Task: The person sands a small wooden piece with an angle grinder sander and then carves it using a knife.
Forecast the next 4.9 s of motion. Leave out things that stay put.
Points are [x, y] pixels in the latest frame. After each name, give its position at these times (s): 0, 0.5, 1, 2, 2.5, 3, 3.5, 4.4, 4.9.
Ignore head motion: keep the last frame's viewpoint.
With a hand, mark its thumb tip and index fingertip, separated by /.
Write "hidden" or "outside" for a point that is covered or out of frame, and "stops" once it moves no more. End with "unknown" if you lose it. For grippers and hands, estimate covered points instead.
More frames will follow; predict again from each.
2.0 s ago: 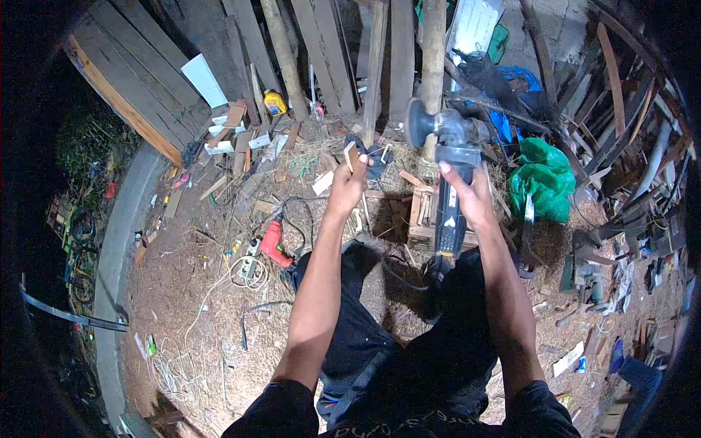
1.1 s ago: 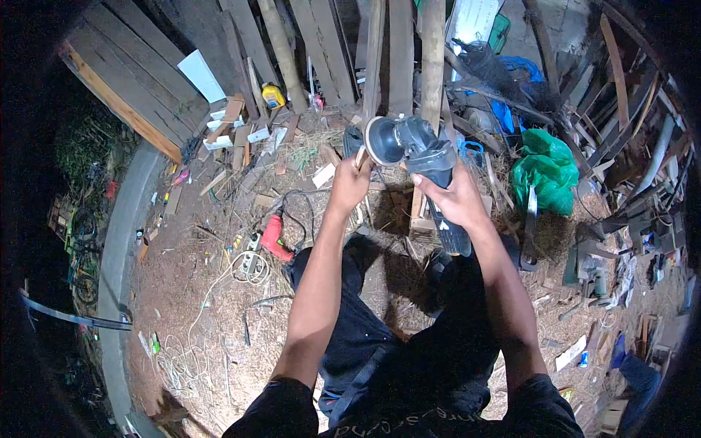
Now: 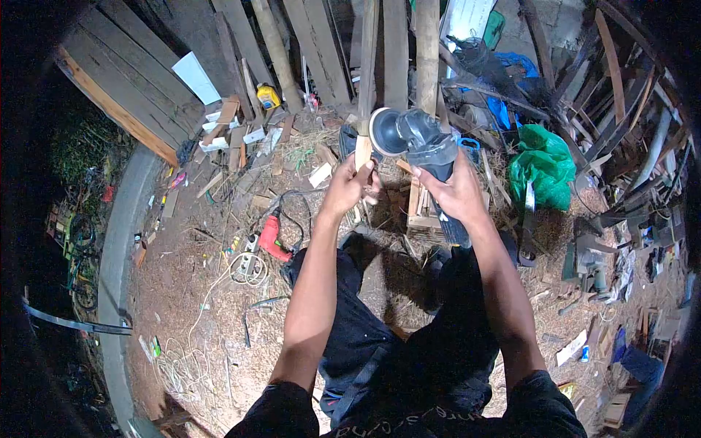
black and grey angle grinder sander: [432, 153] [431, 155] [430, 157] [426, 164] [422, 166] [424, 166] [424, 163] [431, 162] [424, 164]
small flat wooden piece: [363, 154] [364, 155] [361, 156] [348, 158] [345, 159] [345, 157] [347, 159] [344, 151] [344, 149]
left hand: [374, 161]/[376, 165] [372, 165]/[376, 164] [369, 165]/[372, 167] [357, 161]/[359, 155] [355, 163]/[359, 155] [355, 162]/[355, 166] [358, 165]/[360, 164] [337, 156]/[344, 156] [347, 160]/[348, 159]
right hand: [419, 171]/[441, 143] [417, 172]/[440, 147] [417, 173]/[440, 147] [413, 180]/[430, 155] [408, 184]/[420, 160] [413, 181]/[427, 158] [411, 178]/[422, 154] [416, 175]/[432, 153] [411, 180]/[428, 154]

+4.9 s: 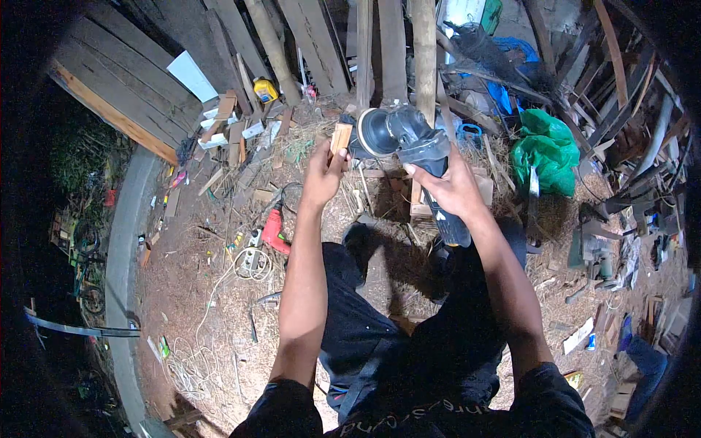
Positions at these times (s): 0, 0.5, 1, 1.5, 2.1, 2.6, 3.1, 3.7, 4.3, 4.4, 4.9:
small flat wooden piece: [341, 139] [351, 145] [345, 141] [346, 141] [336, 145] [339, 145] [340, 147] [342, 152] stops
right hand: [411, 168]/[427, 140] [408, 167]/[430, 139] [413, 165]/[434, 140] [409, 168]/[430, 141] [411, 170]/[424, 146] [409, 172]/[422, 147] [410, 173]/[423, 147] [410, 175]/[422, 151] [412, 174]/[420, 153] stops

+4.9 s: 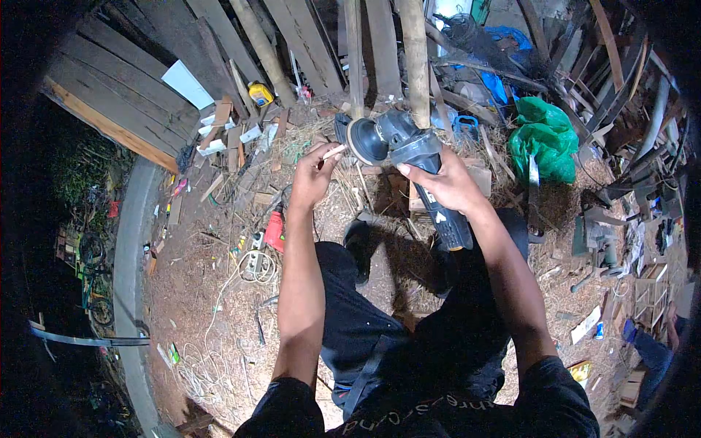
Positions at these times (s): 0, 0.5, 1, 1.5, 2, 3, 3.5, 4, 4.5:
small flat wooden piece: [334, 151] [332, 147] [332, 157] [329, 157] [327, 149] [305, 150] [345, 143] stops
left hand: [338, 159]/[340, 147] [338, 156]/[338, 146] [335, 160]/[338, 149] [329, 160]/[334, 147] [333, 156]/[334, 150] [315, 141]/[321, 157] [345, 153]/[349, 160] [348, 154]/[354, 162] [351, 153]/[357, 160]
right hand: [403, 170]/[409, 150] [403, 168]/[410, 149] [403, 171]/[410, 154] [401, 174]/[405, 156] [403, 166]/[410, 149] [409, 162]/[420, 147] [406, 162]/[421, 142] stops

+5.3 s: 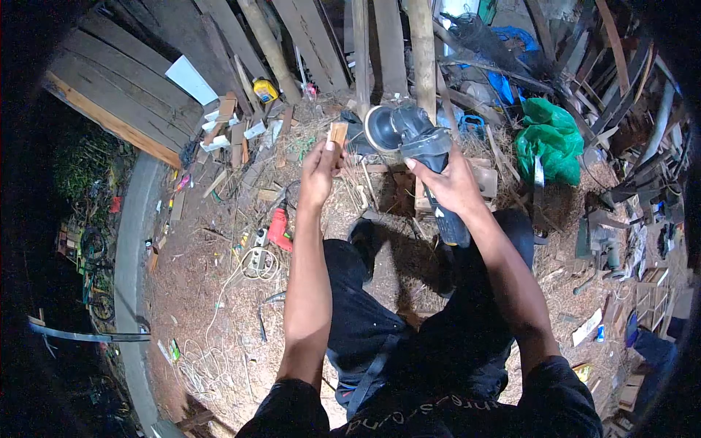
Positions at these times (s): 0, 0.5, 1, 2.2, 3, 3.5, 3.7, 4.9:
small flat wooden piece: [336, 136] [347, 146] [340, 141] [354, 140] [344, 142] stops
left hand: [330, 141]/[345, 153] [347, 142]/[356, 159] [331, 138]/[347, 155] [361, 149]/[364, 144] [352, 151]/[356, 145] [342, 149]/[344, 133] [339, 151]/[340, 133] [340, 150]/[337, 134]

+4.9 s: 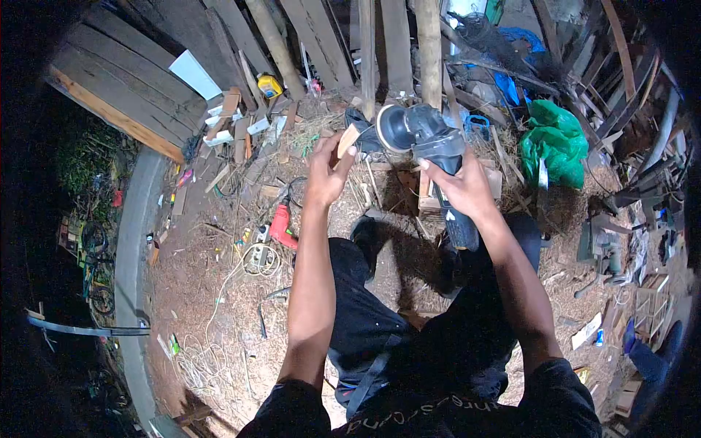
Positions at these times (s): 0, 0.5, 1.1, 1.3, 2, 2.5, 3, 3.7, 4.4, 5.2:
black and grey angle grinder sander: [439, 149] [442, 148] [426, 160] [421, 164] [420, 165] [417, 167] [414, 167] [419, 163] [414, 167] [413, 175]
small flat wooden piece: [346, 141] [339, 147] [336, 144] [335, 145] [337, 146] [333, 145] [335, 148] [338, 148] [337, 149] [332, 150]
left hand: [346, 148]/[343, 132] [336, 144]/[327, 132] [320, 138]/[321, 136] [321, 137]/[325, 136] [322, 136]/[325, 134] [319, 140]/[322, 135] [320, 144]/[322, 142] [322, 144]/[324, 144] [324, 144]/[327, 143] [319, 145]/[321, 136]
right hand: [424, 163]/[442, 144] [427, 162]/[445, 144] [415, 178]/[434, 153] [412, 184]/[430, 157] [410, 184]/[430, 158] [406, 187]/[429, 157] [403, 188]/[429, 159] [408, 183]/[431, 157] [404, 189]/[423, 163] [405, 195]/[425, 166]

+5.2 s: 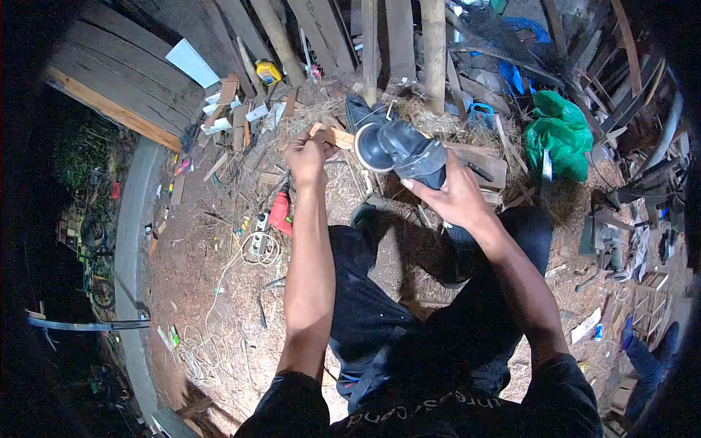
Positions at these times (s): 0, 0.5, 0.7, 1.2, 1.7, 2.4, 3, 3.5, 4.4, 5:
black and grey angle grinder sander: [419, 162] [420, 163] [419, 165] [420, 162] [421, 158] [436, 146] [459, 138] [454, 136] stops
small flat wooden piece: [334, 136] [334, 136] [335, 137] [334, 136] [336, 138] [327, 132] [338, 113] [364, 121] stops
left hand: [320, 130]/[323, 121] [322, 129]/[321, 120] [327, 129]/[324, 121] [316, 129]/[319, 123] [319, 132]/[320, 129] [315, 137]/[316, 128] [341, 127]/[348, 129] [367, 134]/[370, 134] [374, 136]/[379, 135] [368, 134]/[376, 134]
right hand: [412, 183]/[432, 153] [412, 187]/[431, 157] [411, 187]/[433, 158] [412, 186]/[435, 157] [411, 179]/[430, 149] [420, 162]/[440, 140] [443, 151]/[460, 132] [437, 152]/[460, 132] stops

